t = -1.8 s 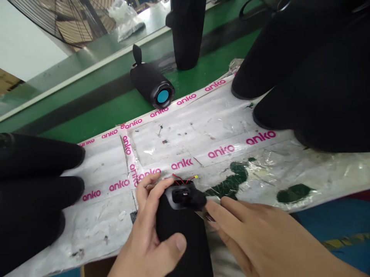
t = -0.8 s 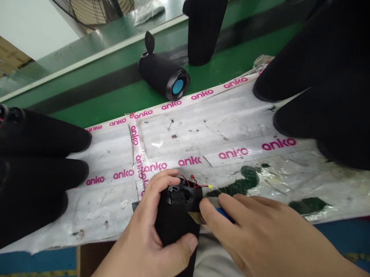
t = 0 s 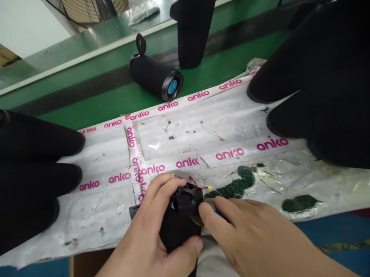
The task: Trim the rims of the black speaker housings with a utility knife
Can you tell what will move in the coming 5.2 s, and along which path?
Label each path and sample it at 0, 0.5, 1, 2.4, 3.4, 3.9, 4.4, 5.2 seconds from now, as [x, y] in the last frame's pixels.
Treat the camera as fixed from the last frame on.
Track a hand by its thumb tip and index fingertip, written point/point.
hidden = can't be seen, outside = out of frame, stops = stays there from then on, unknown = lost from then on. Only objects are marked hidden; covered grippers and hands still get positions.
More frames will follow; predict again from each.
black speaker housing: [180, 223] [181, 224] [185, 224] [182, 233] [181, 229] [182, 234] [157, 237] [191, 229]
blue utility knife: [212, 213] [208, 214] [223, 221] [212, 217] [202, 217] [218, 215] [233, 213] [219, 215]
left hand: [187, 231]/[189, 184] [187, 232]/[188, 184] [187, 231]/[192, 186] [185, 225]/[181, 181] [182, 230]/[184, 185] [183, 220]/[175, 183] [137, 214]/[128, 181] [187, 223]/[169, 176]
right hand: [234, 232]/[207, 220] [230, 235]/[203, 223] [227, 226]/[205, 213] [229, 232]/[211, 226] [231, 236]/[210, 230] unknown

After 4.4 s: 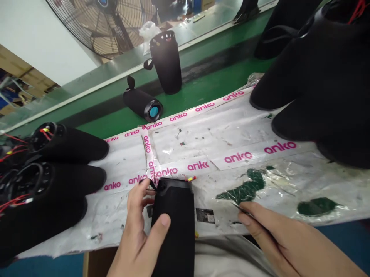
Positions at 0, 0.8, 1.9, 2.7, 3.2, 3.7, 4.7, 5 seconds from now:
black speaker housing: [175, 227] [205, 220] [205, 208] [196, 216] [196, 212] [196, 210] [186, 213] [182, 211]
blue utility knife: [246, 213] [230, 208] [239, 202] [226, 198] [223, 192] [218, 188] [220, 208] [211, 204]
left hand: [157, 206]/[148, 179] [201, 216]/[183, 174] [203, 211]/[195, 174] [188, 217]/[181, 177] [195, 220]/[188, 178] [203, 227]/[188, 175] [180, 208]/[168, 173] [186, 217]/[164, 171]
right hand: [239, 215]/[232, 216] [229, 205]/[220, 201] [257, 217]/[231, 200] [243, 207]/[221, 201] [238, 210]/[215, 196] [239, 208]/[220, 202] [224, 214]/[223, 213] [217, 204]/[200, 201]

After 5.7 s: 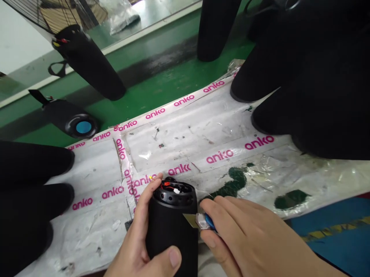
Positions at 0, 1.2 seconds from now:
blue utility knife: [205, 222] [200, 217]
left hand: [176, 246]/[154, 184] [176, 239]/[156, 195]
right hand: [199, 222]/[202, 196] [201, 215]/[199, 217]

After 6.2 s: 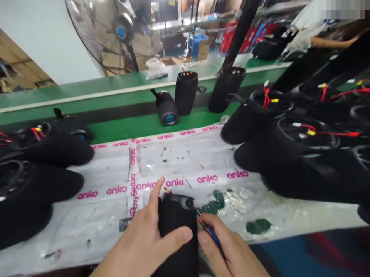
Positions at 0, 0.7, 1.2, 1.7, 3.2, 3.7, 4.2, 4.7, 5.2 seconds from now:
black speaker housing: [177, 234] [180, 217] [179, 224] [182, 226] [177, 223] [159, 222] [181, 227] [183, 224] [183, 223]
blue utility knife: [212, 234] [199, 212] [194, 223] [206, 217] [194, 213] [194, 218] [203, 222] [213, 227] [213, 225]
left hand: [184, 227]/[160, 182] [182, 221]/[176, 181] [179, 230]/[182, 190] [179, 228]/[185, 197] [180, 227]/[175, 190] [171, 225]/[156, 189] [179, 225]/[181, 185] [180, 229]/[186, 188] [180, 230]/[187, 191]
right hand: [204, 232]/[197, 217] [209, 229]/[196, 214] [198, 218]/[198, 212] [210, 224]/[199, 212] [200, 210]/[197, 216] [203, 218]/[188, 212] unknown

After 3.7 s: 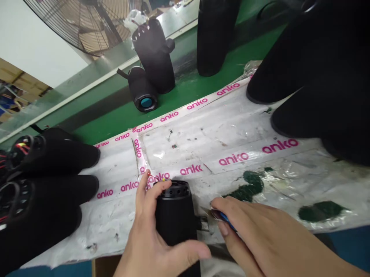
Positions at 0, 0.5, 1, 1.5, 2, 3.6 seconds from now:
black speaker housing: [177, 225] [205, 232] [208, 228] [208, 225] [211, 223] [204, 234]
blue utility knife: [222, 218] [236, 220] [250, 223] [250, 221] [248, 214] hidden
left hand: [193, 226]/[168, 185] [203, 225]/[196, 178] [205, 228]/[204, 182] [205, 229]/[206, 185] [207, 230]/[216, 187] [215, 244]/[195, 188]

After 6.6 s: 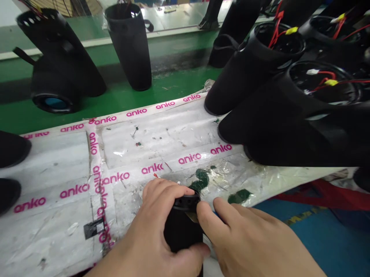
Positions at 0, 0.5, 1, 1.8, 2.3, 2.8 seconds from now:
black speaker housing: [183, 232] [186, 233] [188, 243] [193, 235] [206, 235] [203, 236]
blue utility knife: [197, 218] [210, 223] [225, 229] [207, 220] [220, 225] [234, 231]
left hand: [189, 239]/[195, 200] [193, 227]/[199, 196] [196, 250]/[199, 189] [200, 250]/[206, 201] [213, 246]/[216, 202] [220, 251]/[213, 200]
right hand: [233, 235]/[204, 214] [227, 231]/[209, 229] [265, 231]/[237, 226] [244, 235]/[222, 228] [248, 230]/[225, 222] [272, 242]/[242, 231]

